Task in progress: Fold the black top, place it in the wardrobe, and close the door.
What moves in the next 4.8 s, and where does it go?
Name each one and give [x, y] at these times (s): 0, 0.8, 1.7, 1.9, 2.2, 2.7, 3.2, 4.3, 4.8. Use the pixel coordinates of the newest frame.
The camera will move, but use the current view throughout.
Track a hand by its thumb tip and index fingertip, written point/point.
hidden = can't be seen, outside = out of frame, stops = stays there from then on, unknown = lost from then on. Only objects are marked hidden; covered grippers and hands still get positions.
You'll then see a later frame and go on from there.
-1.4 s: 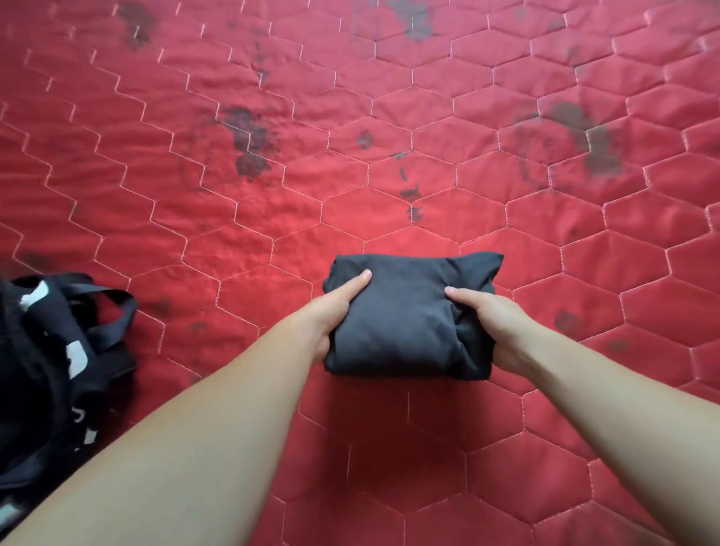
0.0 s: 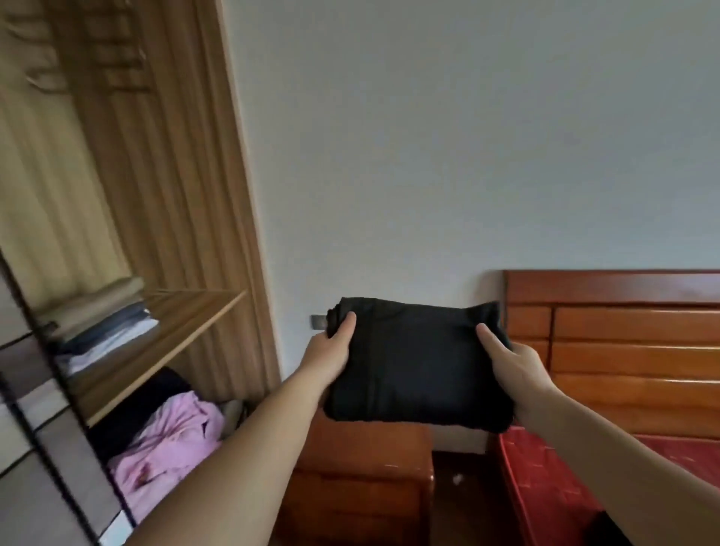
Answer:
folded black top: [416, 364] [198, 298] [89, 277] [98, 298] [97, 298] [87, 289] [96, 292] [105, 281] [105, 281]
left hand: [353, 310]/[347, 332] [143, 285]/[152, 303] [52, 284]/[49, 290] [58, 305]/[45, 311] [56, 306]/[40, 314] [42, 300]/[28, 301] [55, 303]/[26, 298] [22, 317]/outside outside
right hand: [475, 323]/[470, 346] [221, 261]/[224, 275] [110, 255]/[112, 262] [116, 275]/[121, 283] [119, 277]/[123, 282] [108, 269]/[112, 274] [123, 276]/[130, 278] [104, 290]/[83, 271] outside

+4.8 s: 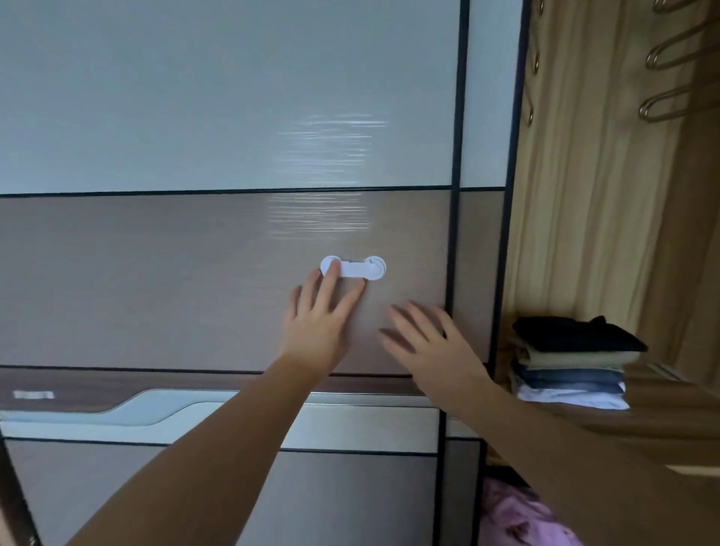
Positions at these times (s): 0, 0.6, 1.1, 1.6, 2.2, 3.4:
sliding wardrobe door with white latch: [225, 281] [263, 291] [349, 293] [473, 295] [567, 287] [661, 291]
left hand: [331, 345]/[353, 287] [363, 352]/[385, 287] [453, 349]/[482, 292] [560, 344]/[623, 287] [711, 336]/outside outside
right hand: [430, 379]/[397, 338] [474, 379]/[446, 322] [591, 376]/[554, 318] [638, 377]/[677, 329] [715, 351]/outside outside

